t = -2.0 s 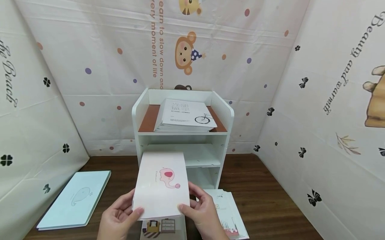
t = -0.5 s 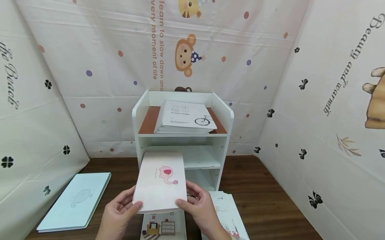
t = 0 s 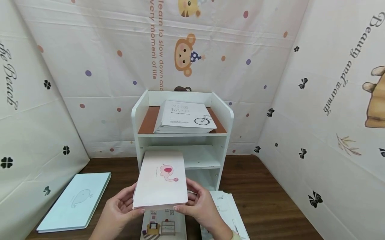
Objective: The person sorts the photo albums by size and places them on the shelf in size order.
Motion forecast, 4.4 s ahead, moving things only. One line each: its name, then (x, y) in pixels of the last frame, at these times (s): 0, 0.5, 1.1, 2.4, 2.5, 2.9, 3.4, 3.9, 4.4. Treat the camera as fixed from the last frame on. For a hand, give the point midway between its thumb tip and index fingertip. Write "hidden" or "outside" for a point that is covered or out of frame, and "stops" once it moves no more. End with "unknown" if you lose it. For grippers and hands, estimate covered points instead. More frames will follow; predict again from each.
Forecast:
pink elephant photo albums: (161, 178) (162, 174) (162, 168) (162, 162) (162, 162) (162, 160) (163, 155) stops
left hand: (142, 197) (142, 192) (144, 186) (143, 180) (143, 180) (143, 178) (144, 175) stops
right hand: (179, 194) (180, 191) (179, 185) (179, 179) (179, 179) (178, 179) (178, 175) stops

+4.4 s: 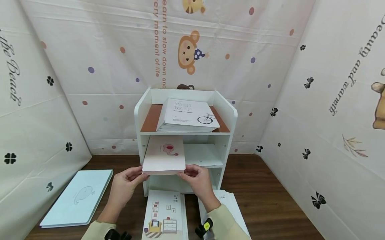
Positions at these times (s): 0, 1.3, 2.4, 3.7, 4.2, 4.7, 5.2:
left hand: (145, 172) (146, 169) (138, 173) (122, 189) (103, 196) (81, 199) (63, 203)
right hand: (180, 173) (180, 169) (177, 174) (151, 186) (140, 188) (131, 191) (121, 190)

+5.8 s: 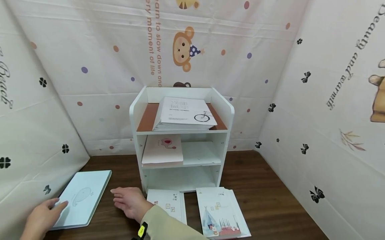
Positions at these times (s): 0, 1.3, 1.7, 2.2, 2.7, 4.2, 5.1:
right hand: (112, 194) (99, 199) (97, 199) (98, 199) (100, 198) (93, 200) (96, 198)

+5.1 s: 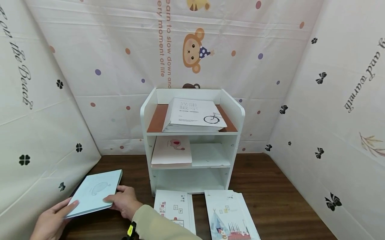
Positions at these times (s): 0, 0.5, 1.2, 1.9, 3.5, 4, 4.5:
light blue whale photo albums: (96, 192) (98, 188) (103, 184) (105, 183) (105, 188) (103, 190) (107, 192)
left hand: (72, 201) (78, 197) (80, 199) (81, 196) unknown
right hand: (107, 196) (110, 195) (116, 190) (119, 188) (124, 197) (126, 200) (131, 203)

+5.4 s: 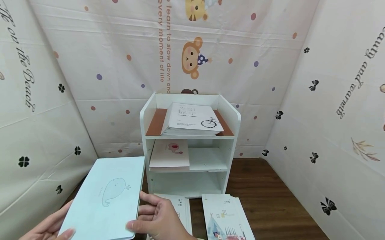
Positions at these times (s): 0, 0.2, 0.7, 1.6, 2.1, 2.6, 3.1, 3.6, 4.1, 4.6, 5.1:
light blue whale photo albums: (107, 197) (109, 196) (116, 197) (134, 192) (143, 190) (150, 190) (159, 188) (164, 188) (171, 188) (177, 187) (184, 185)
left hand: (70, 216) (72, 215) (79, 215) (104, 210) (116, 207) (125, 205) (134, 202) (139, 202) (148, 203) (155, 203) (164, 199)
right hand: (134, 209) (136, 209) (143, 209) (160, 204) (169, 203) (178, 202) (187, 201) (191, 201) (196, 202) (203, 202) (209, 200)

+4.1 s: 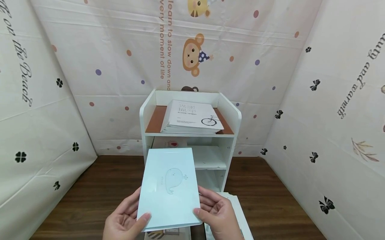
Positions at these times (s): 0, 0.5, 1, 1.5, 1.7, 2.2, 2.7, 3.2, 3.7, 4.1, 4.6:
light blue whale photo albums: (170, 186) (176, 185) (184, 183) (192, 179) (194, 177) (200, 174) (206, 172) (210, 171) stops
left hand: (147, 201) (154, 201) (164, 197) (173, 192) (176, 190) (183, 186) (189, 184) (194, 183) stops
right hand: (196, 201) (202, 201) (208, 198) (215, 194) (217, 193) (223, 188) (230, 184) (233, 183) stops

